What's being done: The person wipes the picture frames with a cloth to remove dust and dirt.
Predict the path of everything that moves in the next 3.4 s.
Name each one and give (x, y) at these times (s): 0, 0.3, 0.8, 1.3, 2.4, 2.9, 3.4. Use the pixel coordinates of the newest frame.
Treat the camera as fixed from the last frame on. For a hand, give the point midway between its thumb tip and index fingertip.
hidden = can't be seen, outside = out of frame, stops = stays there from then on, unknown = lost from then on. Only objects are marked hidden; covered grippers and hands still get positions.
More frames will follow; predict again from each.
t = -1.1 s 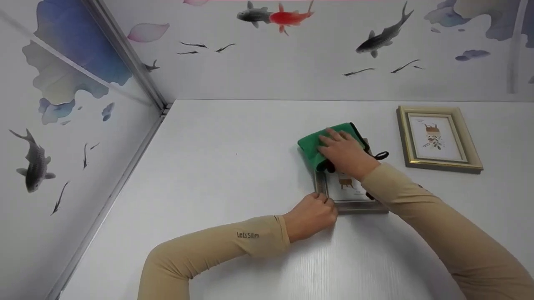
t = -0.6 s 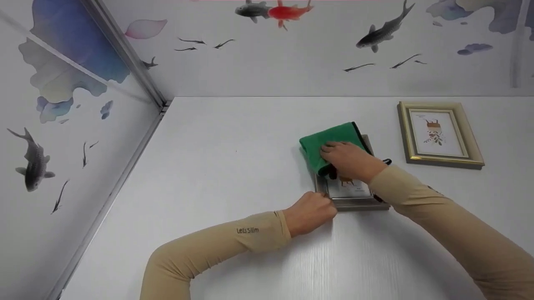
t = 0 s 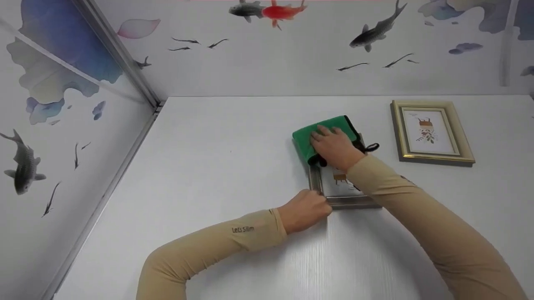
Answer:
green cloth with black trim: (325, 138) (336, 137) (325, 132) (310, 155) (316, 153) (375, 143) (406, 173)
gray-brown picture frame: (343, 172) (346, 178) (346, 178) (348, 180) (348, 179) (343, 168) (337, 136)
left hand: (325, 210) (325, 209) (323, 211) (321, 213) (324, 210) (324, 198) (325, 160)
right hand: (323, 149) (331, 143) (322, 146) (313, 170) (322, 167) (386, 140) (404, 185)

